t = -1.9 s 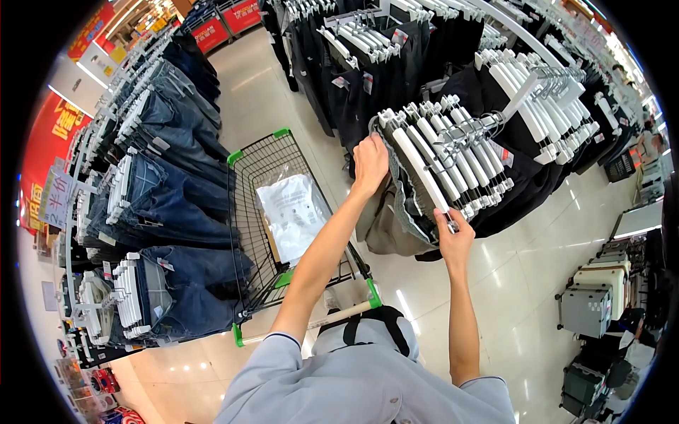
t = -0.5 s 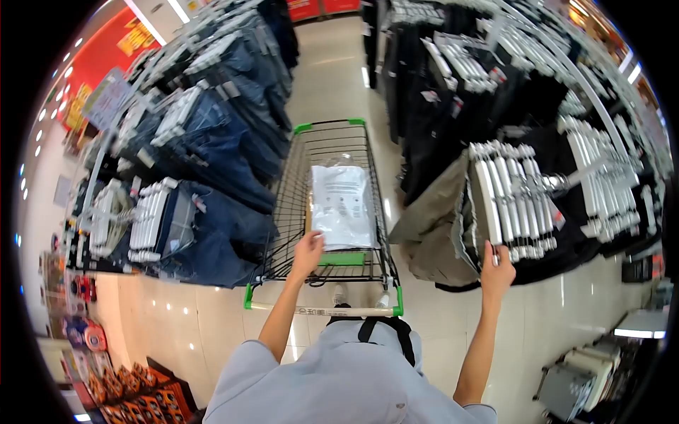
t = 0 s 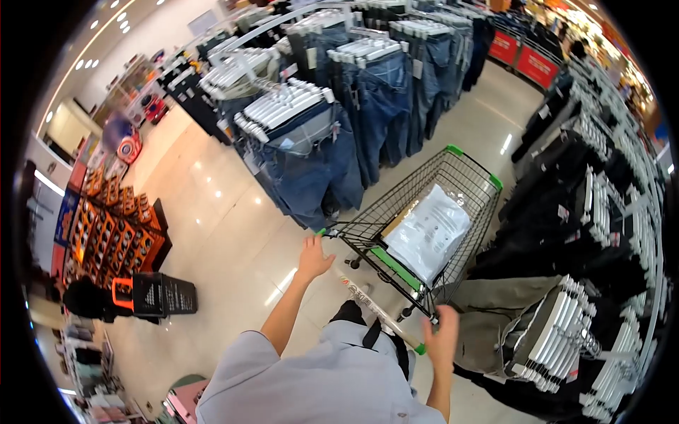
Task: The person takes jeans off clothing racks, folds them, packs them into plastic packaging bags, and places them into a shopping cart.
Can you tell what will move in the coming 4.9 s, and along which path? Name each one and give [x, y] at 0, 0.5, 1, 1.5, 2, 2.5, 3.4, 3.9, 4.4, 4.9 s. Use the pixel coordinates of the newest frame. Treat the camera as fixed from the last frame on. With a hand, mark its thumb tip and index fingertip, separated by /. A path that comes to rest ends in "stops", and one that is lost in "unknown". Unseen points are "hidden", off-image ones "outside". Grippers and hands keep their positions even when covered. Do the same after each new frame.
black wire shopping cart with green corners: [419, 235] [421, 238] [413, 238] [414, 230] [410, 222] [412, 222] [412, 203] stops
blue jeans with a tan waist patch: [313, 170] [313, 170] [313, 170] [313, 170] [313, 170] [322, 167] [321, 164] [320, 167] [316, 174] [317, 184]
left hand: [334, 254]/[321, 233] [326, 236]/[320, 240] [312, 219]/[313, 223] [315, 222]/[316, 225] [274, 176]/[265, 172] [269, 141]/[265, 143] [260, 142]/[261, 142] [265, 147]/[264, 148] [267, 148]/[267, 152] [266, 164]/[269, 163]
right hand: [427, 320]/[441, 308] [380, 321]/[389, 324] [364, 310]/[370, 315] [368, 308]/[378, 309] [371, 317]/[385, 319] [377, 317]/[392, 314] [239, 133]/[250, 131] [237, 132]/[253, 131] [248, 132]/[254, 134] [242, 114]/[247, 112]

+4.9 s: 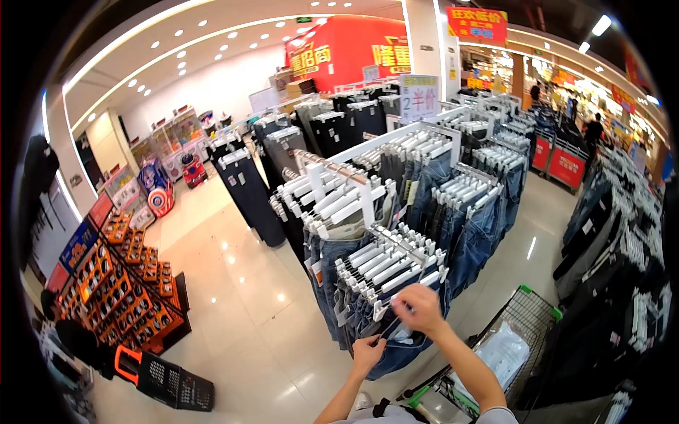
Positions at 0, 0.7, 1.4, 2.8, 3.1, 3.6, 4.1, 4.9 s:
blue jeans with a tan waist patch: [405, 339] [411, 332] [408, 340] [424, 317] [438, 297] [481, 278] [498, 265] [505, 244]
left hand: [382, 338]/[382, 335] [379, 343]/[377, 337] [381, 348]/[380, 342] [421, 236]/[428, 241] [439, 202]/[444, 208] [471, 238]/[456, 156] [470, 187]/[463, 160] [462, 127]/[463, 116]
right hand: [394, 301]/[402, 299] [443, 261]/[439, 275] [447, 263]/[443, 271] [512, 346]/[514, 332] [535, 329]/[541, 316] [589, 262]/[600, 264] [602, 232]/[622, 239] [625, 199]/[642, 204]

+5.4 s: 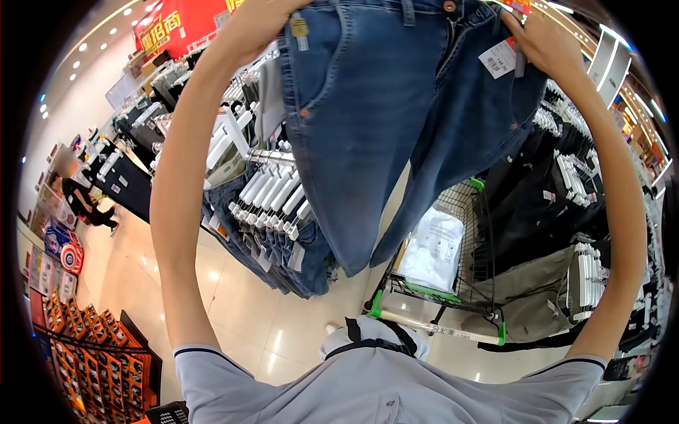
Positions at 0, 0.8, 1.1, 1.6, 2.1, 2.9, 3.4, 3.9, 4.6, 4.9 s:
blue jeans with a tan waist patch: [398, 117] [341, 220] [333, 191] [338, 164] [332, 174] [367, 201] [430, 175] [541, 293] [495, 329] [509, 300]
left hand: outside [386, 50]/[393, 57] [372, 93]/[363, 79] [331, 105]/[322, 65] [363, 91]/[358, 81] [382, 87]/[364, 75] [348, 258]/[384, 268] [373, 247]/[386, 245] [366, 210]/[376, 213] [476, 219]/[473, 216]
right hand: [516, 29]/[519, 20] [375, 45]/[390, 70] [381, 62]/[382, 65] [355, 44]/[374, 39] [374, 17]/outside [382, 95]/[407, 57] [501, 118]/[493, 75] [634, 306]/[643, 288] [611, 357]/[613, 351] [563, 300]/[571, 284]

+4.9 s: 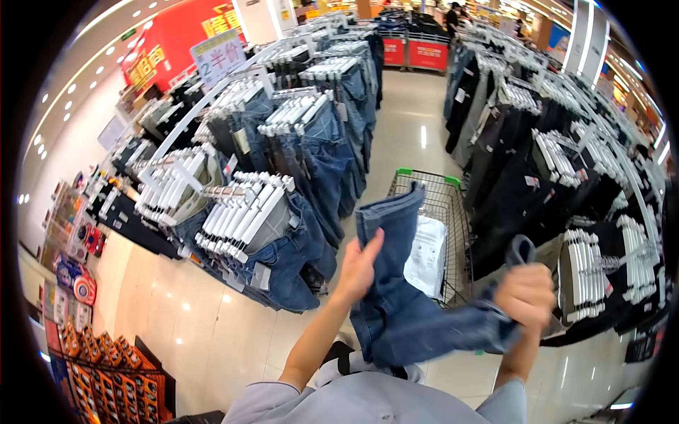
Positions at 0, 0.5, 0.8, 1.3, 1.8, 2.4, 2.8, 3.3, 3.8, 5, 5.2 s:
blue jeans with a tan waist patch: [414, 323] [370, 291] [343, 295] [333, 284] [314, 281] [304, 284] [309, 264] [326, 254] [314, 297] [342, 327] [359, 329]
left hand: [380, 231]/[386, 227] [344, 284]/[370, 262] [361, 293]/[357, 261] [342, 283]/[343, 256] [317, 269]/[326, 247] [302, 275]/[301, 234] [282, 233]/[269, 212] [326, 264]/[350, 249] [286, 275]/[315, 272] [320, 305]/[346, 313] [338, 308]/[362, 314]
right hand: [487, 329]/[505, 305] [392, 280]/[406, 255] [335, 275]/[349, 208] [332, 271]/[321, 193] [309, 269]/[310, 229] [309, 272]/[325, 231] [317, 233]/[335, 207] [320, 275]/[311, 265] [303, 354]/[291, 345] [360, 321]/[373, 307] [379, 324]/[389, 310]

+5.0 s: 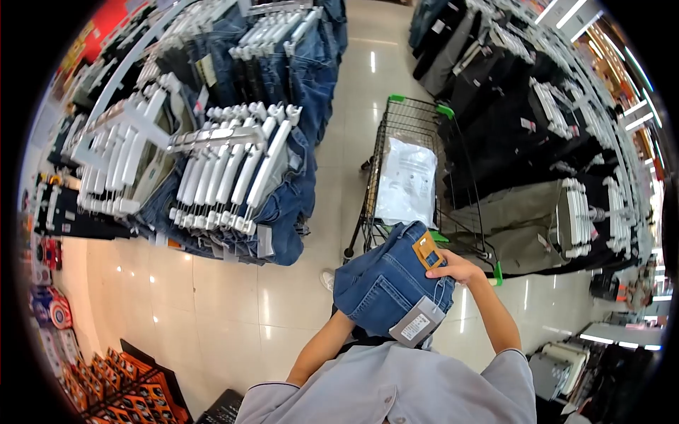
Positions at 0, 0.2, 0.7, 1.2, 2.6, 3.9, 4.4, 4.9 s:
blue jeans with a tan waist patch: [393, 284] [408, 281] [455, 248] [464, 245] [467, 249] [482, 285] [450, 291] [451, 266]
white printed plastic packaging bag: [406, 182] [406, 182] [406, 182] [406, 182] [432, 173] [399, 210] [412, 204] [413, 201]
left hand: [356, 263]/[385, 265] [372, 261]/[394, 261] [439, 262]/[427, 244] [427, 214]/[419, 217] [430, 189]/[434, 184] [419, 249]/[424, 244] [432, 223]/[433, 219] [431, 237]/[437, 230]
right hand: [427, 276]/[421, 255] [445, 276]/[442, 257] [478, 254]/[467, 253] [480, 252]/[475, 252] [485, 257]/[479, 255] [501, 300]/[497, 296] [479, 298]/[470, 292] [469, 276]/[464, 269]

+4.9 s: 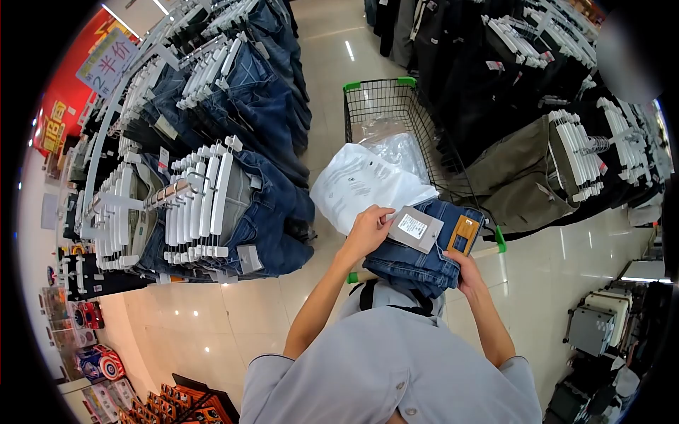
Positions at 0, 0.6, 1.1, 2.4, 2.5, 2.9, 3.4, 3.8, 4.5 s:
blue jeans with a tan waist patch: [424, 246] [421, 243] [418, 228] [418, 232] [419, 231] [411, 228] [395, 209] [372, 210] hidden
white printed plastic packaging bag: [366, 188] [366, 189] [361, 184] [345, 186] [346, 191] [345, 204] [340, 196] [318, 197] [354, 201]
left hand: [389, 221]/[394, 211] [363, 245]/[352, 239] [360, 242]/[357, 237] [378, 228]/[379, 220] [383, 229]/[384, 221] [391, 229]/[390, 219] [409, 245]/[414, 225] [383, 190]/[377, 178] [439, 250]/[448, 230]
right hand: [445, 252]/[443, 245] [441, 252]/[437, 245] [441, 242]/[434, 236] [418, 245]/[416, 237] [419, 242]/[418, 235] [410, 241]/[407, 233] [393, 231]/[386, 226] [370, 234]/[368, 220] unknown

